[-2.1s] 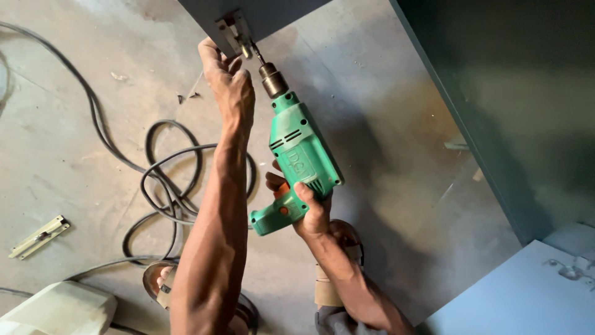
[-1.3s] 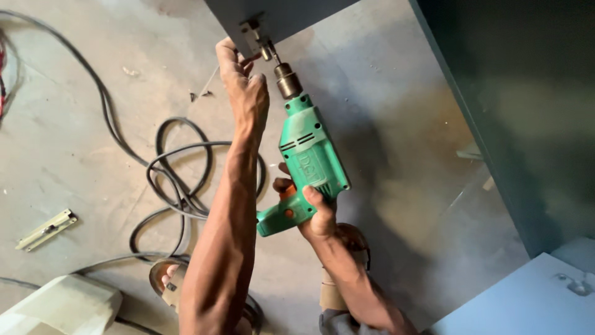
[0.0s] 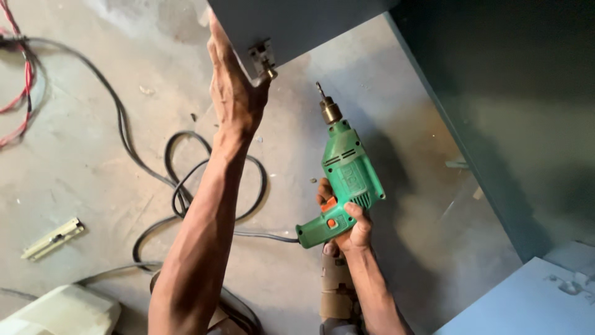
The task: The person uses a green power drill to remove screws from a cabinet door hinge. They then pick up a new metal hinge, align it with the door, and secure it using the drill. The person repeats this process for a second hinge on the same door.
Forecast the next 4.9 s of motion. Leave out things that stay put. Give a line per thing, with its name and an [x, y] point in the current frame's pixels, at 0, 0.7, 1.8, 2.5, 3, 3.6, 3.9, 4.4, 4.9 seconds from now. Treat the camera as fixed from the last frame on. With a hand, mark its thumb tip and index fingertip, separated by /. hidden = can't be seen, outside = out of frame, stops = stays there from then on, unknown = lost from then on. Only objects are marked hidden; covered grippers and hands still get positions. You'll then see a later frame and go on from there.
green power drill: [348, 173] [347, 170] [333, 181] [347, 180] [361, 177] [363, 175] [349, 167] [329, 166] [326, 165]
small dark screw: [193, 117] [193, 117] hidden [289, 93] [293, 74] [296, 73] [289, 68] hidden hidden
left hand: [268, 68]/[212, 21] [260, 85]/[230, 41] [204, 109]/[200, 108] [286, 86]/[287, 84] [286, 72]/[291, 72] [288, 65]/[294, 68] [282, 61]/[290, 59] [275, 55]/[283, 56] [270, 56]/[279, 58]
right hand: [348, 206]/[335, 176] [347, 203]/[333, 174] [336, 220]/[320, 184] [356, 223]/[334, 184] [364, 223]/[348, 180] [364, 222]/[352, 176] [348, 215]/[342, 175] [321, 211]/[322, 180] [319, 209]/[324, 176]

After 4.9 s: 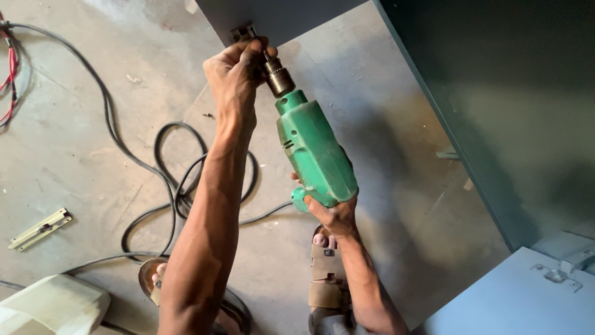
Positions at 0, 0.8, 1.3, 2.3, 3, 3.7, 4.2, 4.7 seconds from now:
green power drill: [314, 153] [308, 151] [300, 154] [297, 153] [336, 159] [316, 167] stops
small dark screw: [208, 115] [208, 115] [208, 115] [208, 115] hidden hidden [249, 121] [244, 109]
left hand: [256, 40]/[266, 42] [296, 93]/[296, 98] [226, 67]/[249, 71] [198, 25]/[233, 27] [221, 111]/[209, 112] [216, 111]/[213, 113] [246, 121]/[247, 126] [239, 111]/[246, 114]
right hand: [307, 197]/[313, 164] [306, 194]/[326, 150] [296, 184]/[323, 157] [294, 177]/[320, 160] [334, 197]/[332, 167] [326, 202]/[317, 180] stops

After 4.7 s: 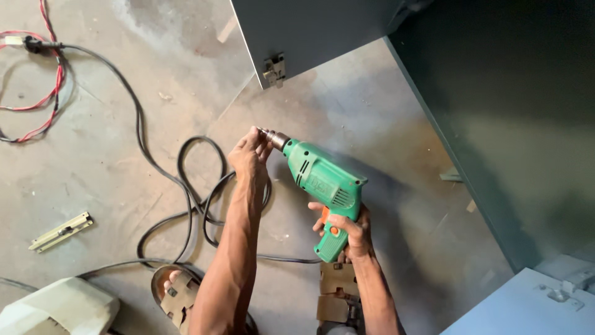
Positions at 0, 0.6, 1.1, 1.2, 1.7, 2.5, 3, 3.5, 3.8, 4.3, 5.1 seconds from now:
green power drill: [324, 182] [307, 190] [316, 182] [317, 181] [309, 180] [309, 179] [309, 178] [307, 177] [307, 175] [306, 180] [303, 175]
small dark screw: [258, 129] hidden hidden hidden [276, 90] [275, 88] [275, 88] [274, 86] stops
left hand: [253, 130]/[259, 133] [256, 107]/[259, 116] [282, 98]/[288, 100] [280, 96]/[283, 97] [278, 92]/[280, 93] [278, 90]/[279, 92] [278, 90]/[278, 91] [276, 90]/[278, 93] [256, 95]/[253, 82] [253, 108]/[258, 77] [257, 107]/[260, 84]
right hand: [333, 218]/[324, 198] [315, 225]/[332, 192] [316, 215]/[342, 200] [311, 214]/[334, 198] [293, 217]/[294, 204] [293, 217]/[293, 202] [293, 216]/[294, 196] [290, 216]/[293, 195] [291, 215]/[292, 197] [292, 212]/[292, 195] [287, 205]/[288, 195]

